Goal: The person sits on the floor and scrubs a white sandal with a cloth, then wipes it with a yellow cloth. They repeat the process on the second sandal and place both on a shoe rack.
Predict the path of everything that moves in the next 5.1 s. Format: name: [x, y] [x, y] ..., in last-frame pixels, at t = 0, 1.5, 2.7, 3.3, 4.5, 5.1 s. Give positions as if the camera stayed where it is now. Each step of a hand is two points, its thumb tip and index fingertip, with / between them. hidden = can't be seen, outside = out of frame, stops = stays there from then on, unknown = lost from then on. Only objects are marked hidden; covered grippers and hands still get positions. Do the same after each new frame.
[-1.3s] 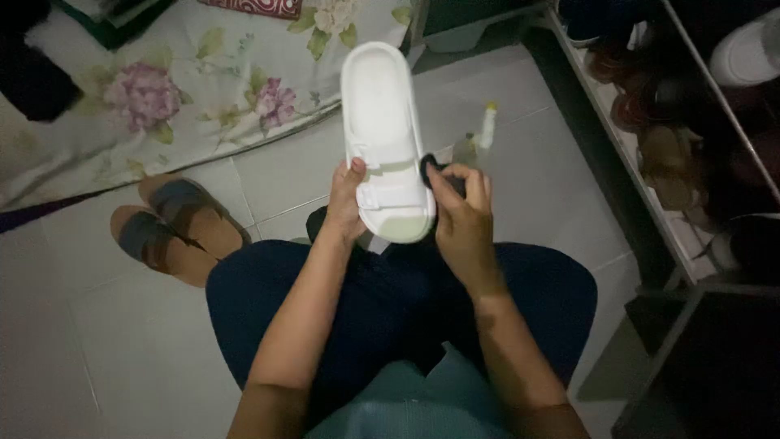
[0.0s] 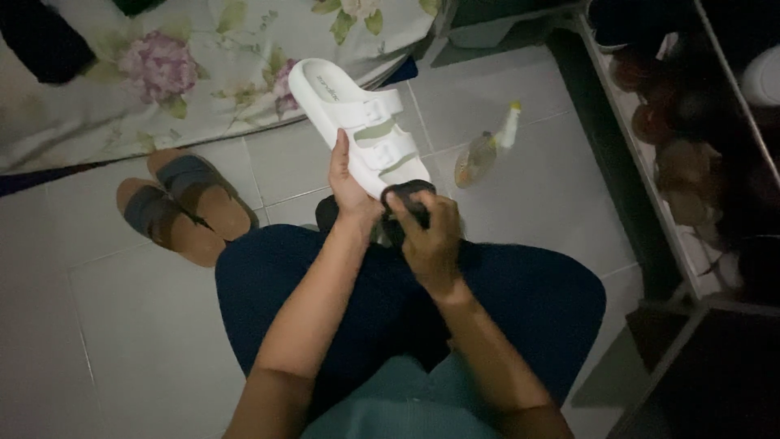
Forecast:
white two-strap sandal: [363, 132] [379, 108] [386, 112] [373, 116] [357, 125] [371, 127]
black scrubbing cloth: [408, 199] [421, 138] [423, 160] [415, 196] [438, 196] [459, 173]
left hand: [341, 133]/[371, 115] [384, 158]/[363, 120] [383, 156]/[365, 121] [353, 144]/[347, 119] [315, 135]/[361, 99] [338, 144]/[380, 115]
right hand: [409, 214]/[391, 196] [406, 157]/[403, 123] [413, 176]/[410, 145] [417, 212]/[401, 185] [441, 210]/[422, 191] [462, 194]/[447, 164]

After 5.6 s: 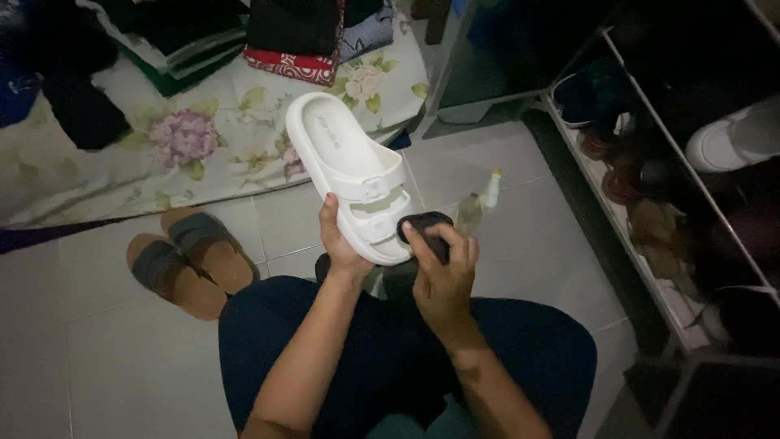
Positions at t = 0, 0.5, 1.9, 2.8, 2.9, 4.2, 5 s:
white two-strap sandal: [353, 178] [384, 188] [384, 172] [373, 203] [373, 203] [373, 203] hidden
white two-strap sandal: [734, 139] [734, 139] [734, 139] [734, 139] [734, 139] [657, 168] [426, 161]
black scrubbing cloth: [425, 232] [449, 209] [405, 275] stops
left hand: [328, 197]/[359, 171] [347, 201]/[386, 183] [316, 193]/[356, 187] [397, 201]/[404, 194] [437, 200]/[444, 194] [690, 177]/[673, 165] [438, 171]/[465, 158]
right hand: [424, 251]/[404, 228] [446, 223]/[438, 203] [403, 198]/[405, 187] [426, 206]/[419, 195] [467, 205]/[462, 193] [735, 189]/[725, 191] [491, 220]/[490, 193]

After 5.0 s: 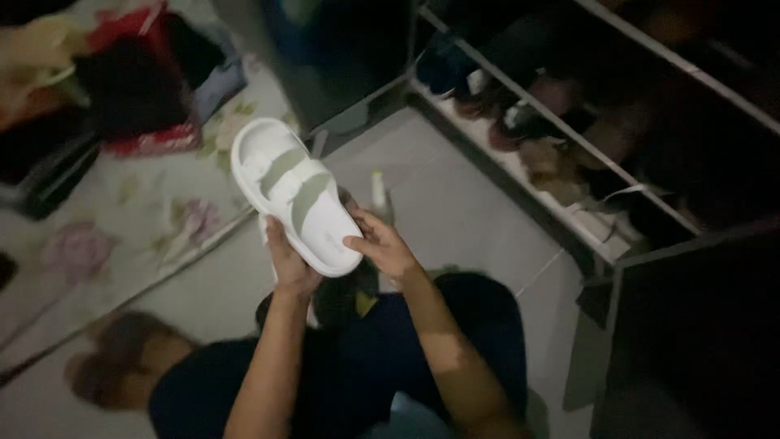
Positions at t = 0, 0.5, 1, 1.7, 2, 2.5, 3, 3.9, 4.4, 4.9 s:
white two-strap sandal: [296, 195] [250, 222] [261, 230] [244, 227] [241, 226] [245, 224] [247, 221] [252, 218] [265, 209] [277, 209]
spray bottle with yellow nozzle: [380, 199] [380, 199] [357, 229] [293, 278] [301, 266] [353, 202] [348, 212] stops
yellow and dark gray cloth: [366, 295] [366, 295] [366, 295] [366, 295] [366, 295] [366, 295] [357, 288] [350, 290] [268, 260] [269, 257]
left hand: [267, 216]/[302, 190] [209, 241]/[259, 205] [222, 241]/[272, 215] [202, 241]/[255, 210] [196, 239]/[248, 208] [202, 235]/[255, 205] [203, 236]/[256, 203] [211, 232]/[263, 203] [234, 229]/[278, 206] [243, 229]/[278, 211]
right hand: [345, 238]/[344, 210] [383, 233]/[413, 195] [359, 227]/[357, 207] [304, 273]/[307, 270] [320, 261]/[322, 256] [364, 199]/[377, 175] [346, 282]/[371, 277] [351, 269]/[361, 249] [257, 321]/[266, 234] [242, 282]/[246, 208]

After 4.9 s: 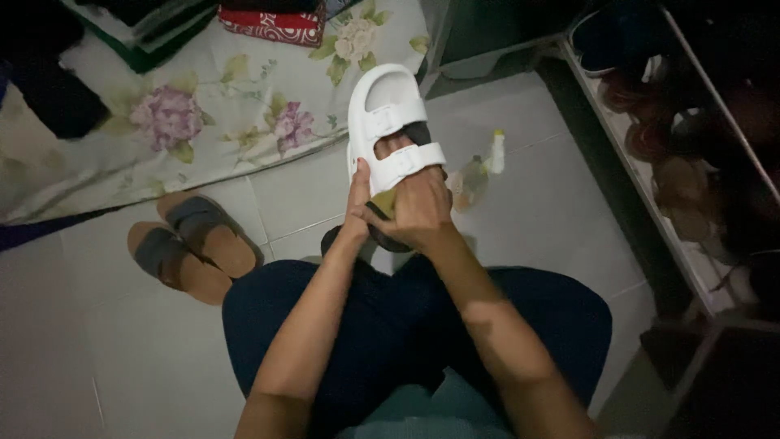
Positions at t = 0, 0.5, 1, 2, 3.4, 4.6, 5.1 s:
white two-strap sandal: [390, 146] [375, 142] [395, 150] [378, 141] [359, 139] [397, 128] [379, 141]
yellow and dark gray cloth: [392, 195] [410, 215] [420, 175] [419, 195] [408, 211] [377, 172] [404, 232]
left hand: [357, 157]/[389, 148] [340, 155]/[376, 145] [373, 164]/[402, 164] [345, 166]/[379, 151] [329, 159]/[366, 141] [398, 187]/[386, 157] [349, 171]/[389, 158]
right hand: [354, 212]/[380, 136] [390, 250]/[397, 208] [382, 198]/[402, 129] [390, 211]/[397, 178] [391, 244]/[388, 200] [344, 188]/[364, 143] [397, 252]/[405, 225]

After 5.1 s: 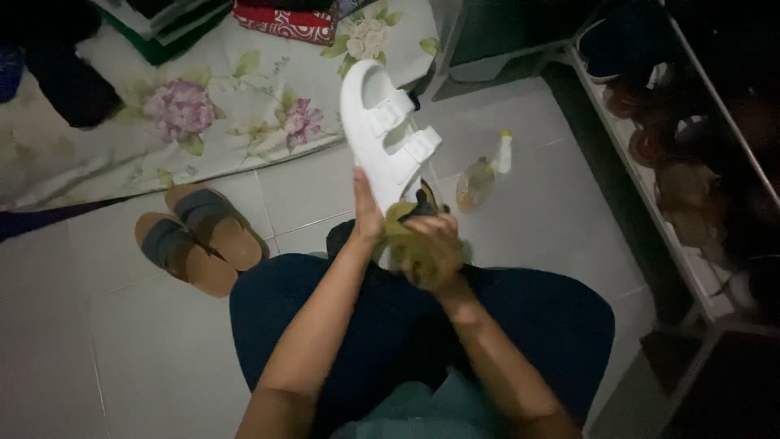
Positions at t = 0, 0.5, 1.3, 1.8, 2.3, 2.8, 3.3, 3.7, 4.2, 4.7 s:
white two-strap sandal: [385, 140] [397, 149] [395, 149] [396, 153] [404, 159] [412, 161] [414, 165] [409, 162] [408, 166] [394, 152]
yellow and dark gray cloth: [412, 232] [437, 184] [448, 185] [459, 171] [465, 181] [477, 192] [479, 196] [480, 190] [480, 189] [441, 214]
left hand: [354, 169]/[394, 157] [386, 175]/[404, 156] [368, 166]/[405, 153] [363, 169]/[407, 158] [367, 171]/[415, 161] [375, 173]/[422, 169] [377, 173]/[418, 165] [371, 177]/[414, 165] [368, 173]/[413, 162] [357, 162]/[402, 148]
right hand: [401, 251]/[409, 225] [429, 188]/[428, 165] [438, 177]/[437, 149] [445, 172]/[441, 144] [438, 180]/[454, 170] [448, 190]/[474, 186] [453, 190]/[491, 188] [469, 177]/[484, 160] [463, 178]/[483, 157] [417, 220]/[431, 196]

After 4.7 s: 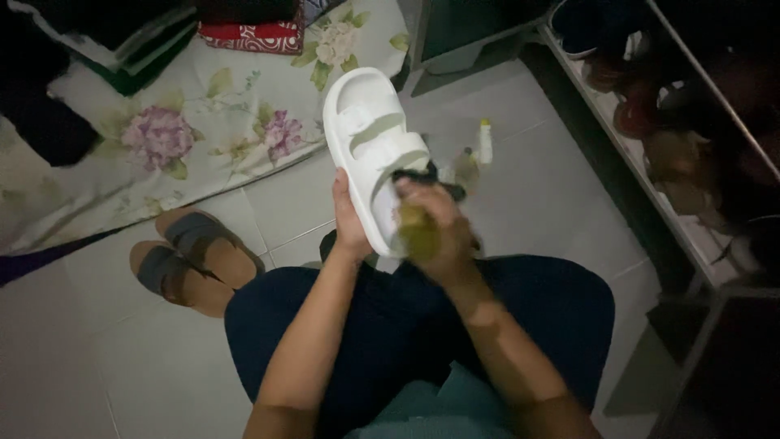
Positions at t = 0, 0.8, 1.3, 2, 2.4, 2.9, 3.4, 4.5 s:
white two-strap sandal: [372, 156] [372, 153] [382, 152] [338, 150] [362, 157] [330, 147] [367, 154] [405, 144]
yellow and dark gray cloth: [420, 213] [399, 189] [413, 185] [398, 230] [409, 200] [394, 235] [420, 235] [444, 197]
left hand: [336, 170]/[380, 151] [338, 170]/[377, 152] [359, 178]/[383, 165] [303, 170]/[356, 142] [327, 174]/[372, 153] [298, 176]/[346, 139] [321, 165]/[379, 142] [413, 198]/[407, 161]
right hand: [397, 222]/[409, 197] [353, 220]/[362, 156] [359, 217]/[379, 163] [375, 247]/[382, 226] [377, 221]/[398, 178] [379, 249]/[384, 222] [445, 213]/[441, 222] [418, 192]/[435, 195]

